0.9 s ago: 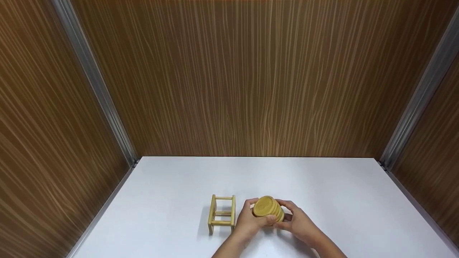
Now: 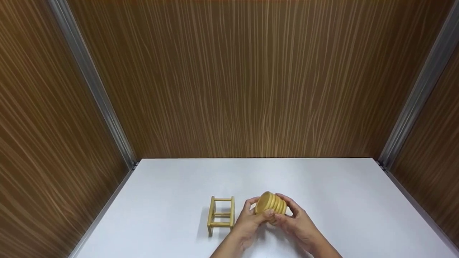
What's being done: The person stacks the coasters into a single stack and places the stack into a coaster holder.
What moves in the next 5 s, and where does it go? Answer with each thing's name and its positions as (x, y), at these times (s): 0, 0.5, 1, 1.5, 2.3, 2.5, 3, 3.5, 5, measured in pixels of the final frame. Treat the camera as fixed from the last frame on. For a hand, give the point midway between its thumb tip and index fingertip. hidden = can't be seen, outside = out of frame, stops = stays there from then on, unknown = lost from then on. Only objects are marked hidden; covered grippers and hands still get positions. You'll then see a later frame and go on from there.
stack of round wooden coasters: (271, 206) (272, 206) (273, 206) (274, 210) (273, 212) (273, 211) (272, 212) (267, 210) (222, 202)
left hand: (271, 202) (273, 203) (273, 203) (274, 206) (274, 208) (274, 208) (274, 211) (269, 208) (227, 201)
right hand: (278, 202) (279, 203) (279, 204) (278, 206) (276, 208) (278, 207) (277, 208) (271, 206) (228, 199)

